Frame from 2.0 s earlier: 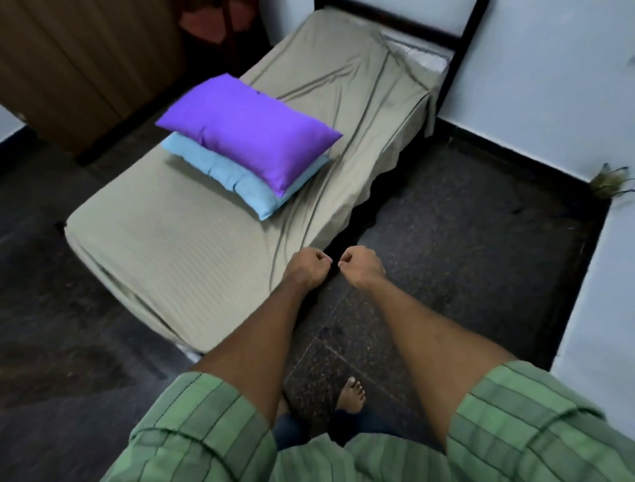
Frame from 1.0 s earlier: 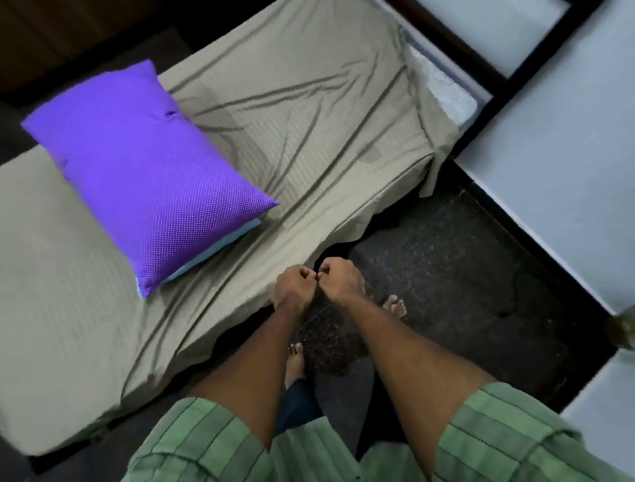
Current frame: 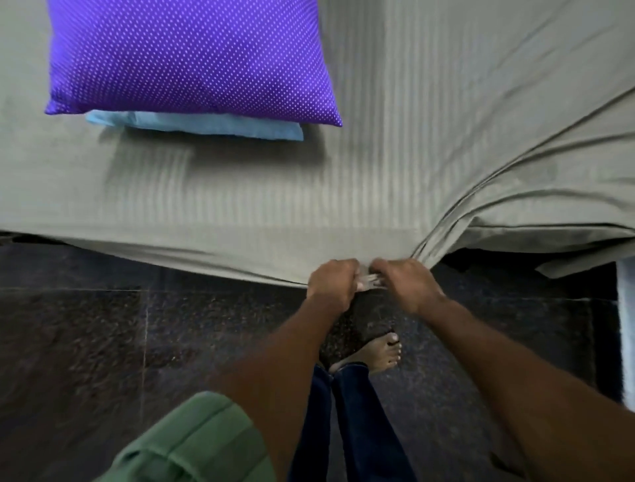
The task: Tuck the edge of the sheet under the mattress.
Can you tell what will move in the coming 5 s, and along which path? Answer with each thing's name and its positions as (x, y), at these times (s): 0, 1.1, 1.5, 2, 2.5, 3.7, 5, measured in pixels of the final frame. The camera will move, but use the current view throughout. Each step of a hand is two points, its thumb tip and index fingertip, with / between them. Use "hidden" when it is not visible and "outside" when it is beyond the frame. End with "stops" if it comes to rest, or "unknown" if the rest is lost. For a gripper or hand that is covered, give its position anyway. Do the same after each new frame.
beige striped bed sheet: (357, 149) (397, 123) (436, 112) (439, 105) (486, 112) (546, 110) (545, 80)
left hand: (357, 281)/(356, 277) (410, 238)/(409, 233) (514, 221)/(508, 200) (555, 221)/(541, 220) outside outside outside
right hand: (377, 289)/(373, 274) (435, 243)/(431, 230) (522, 223)/(516, 213) (559, 224)/(549, 207) outside outside outside

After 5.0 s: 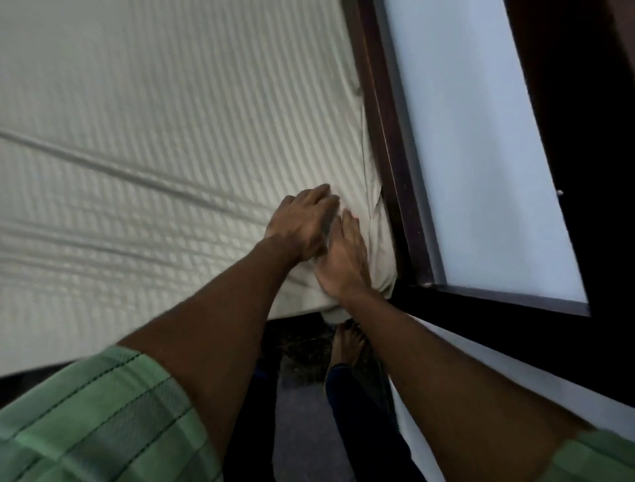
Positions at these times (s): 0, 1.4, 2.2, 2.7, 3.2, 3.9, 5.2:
beige striped bed sheet: (184, 164) (187, 87) (167, 162) (192, 242) (214, 247) (248, 248) (233, 259)
left hand: (324, 231)/(335, 195) (282, 142)/(291, 122) (280, 268)/(275, 236) (280, 319)/(286, 315) (279, 320)/(293, 308) (262, 301)/(278, 282) (323, 316)/(320, 329)
right hand: (316, 243)/(338, 208) (335, 116)/(362, 115) (292, 267)/(303, 235) (328, 301)/(325, 300) (356, 316)/(352, 311) (349, 288)/(334, 279) (372, 300)/(358, 310)

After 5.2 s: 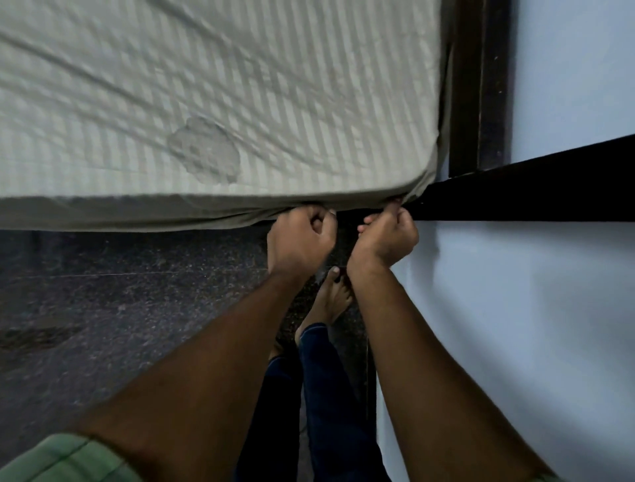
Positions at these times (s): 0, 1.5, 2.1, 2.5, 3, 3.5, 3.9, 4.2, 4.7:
beige striped bed sheet: (218, 109) (178, 123) (149, 130) (141, 133) (131, 136) (133, 147) (137, 148) (119, 116) (104, 85)
left hand: (328, 214)/(320, 232) (150, 212)/(134, 224) (118, 209)/(138, 199) unknown
right hand: (393, 207)/(374, 218) (230, 208)/(222, 206) (217, 225)/(231, 218) unknown

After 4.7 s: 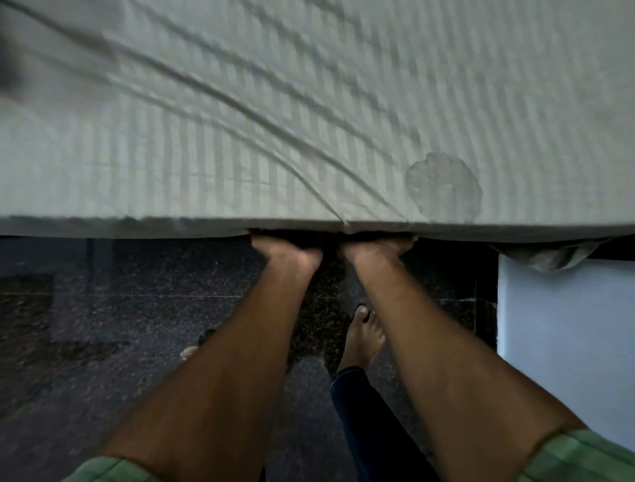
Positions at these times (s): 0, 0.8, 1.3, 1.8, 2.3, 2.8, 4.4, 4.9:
beige striped bed sheet: (317, 114) (220, 103) (188, 119) (137, 116) (97, 124) (5, 133) outside outside
left hand: (259, 210)/(288, 190) (146, 230)/(139, 229) (143, 233)/(140, 235) (94, 212)/(120, 192) (78, 259)/(98, 254) outside outside outside
right hand: (412, 219)/(380, 191) (223, 238)/(218, 230) (230, 238)/(229, 236) (232, 207)/(213, 205) (121, 270)/(112, 268) (28, 228)/(25, 230) (47, 238)/(45, 228) outside

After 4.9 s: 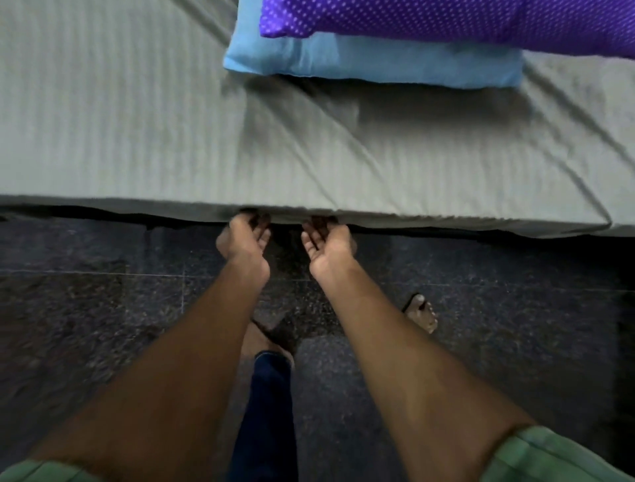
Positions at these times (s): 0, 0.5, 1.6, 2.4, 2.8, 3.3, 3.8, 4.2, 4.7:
beige striped bed sheet: (303, 134) (222, 121) (200, 118) (157, 118) (121, 115) (103, 116) (62, 103) (62, 105) (21, 93)
left hand: (255, 218)/(256, 213) (245, 224)/(243, 225) (211, 247)/(204, 241) (136, 214)/(146, 227) (46, 202)/(60, 204) (12, 208)/(27, 220) outside outside outside
right hand: (323, 223)/(319, 217) (297, 218)/(293, 227) (260, 243)/(261, 245) (168, 215)/(163, 219) (93, 212)/(84, 213) (43, 211)/(50, 215) outside outside outside

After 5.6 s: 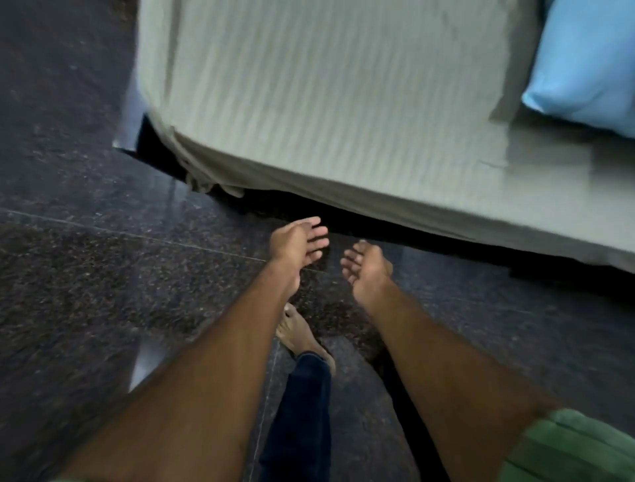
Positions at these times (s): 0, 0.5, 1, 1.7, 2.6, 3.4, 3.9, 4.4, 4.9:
beige striped bed sheet: (377, 114) (425, 146) (377, 85) outside outside outside outside outside outside
left hand: (308, 226)/(319, 223) (387, 222)/(395, 223) (315, 206)/(323, 212) (141, 84)/(148, 91) (144, 93)/(140, 92) (105, 62)/(110, 57) outside outside outside
right hand: (356, 247)/(350, 248) (430, 227)/(430, 230) (347, 214)/(339, 214) (166, 126)/(161, 144) (136, 112)/(138, 127) (101, 76)/(98, 90) outside outside outside

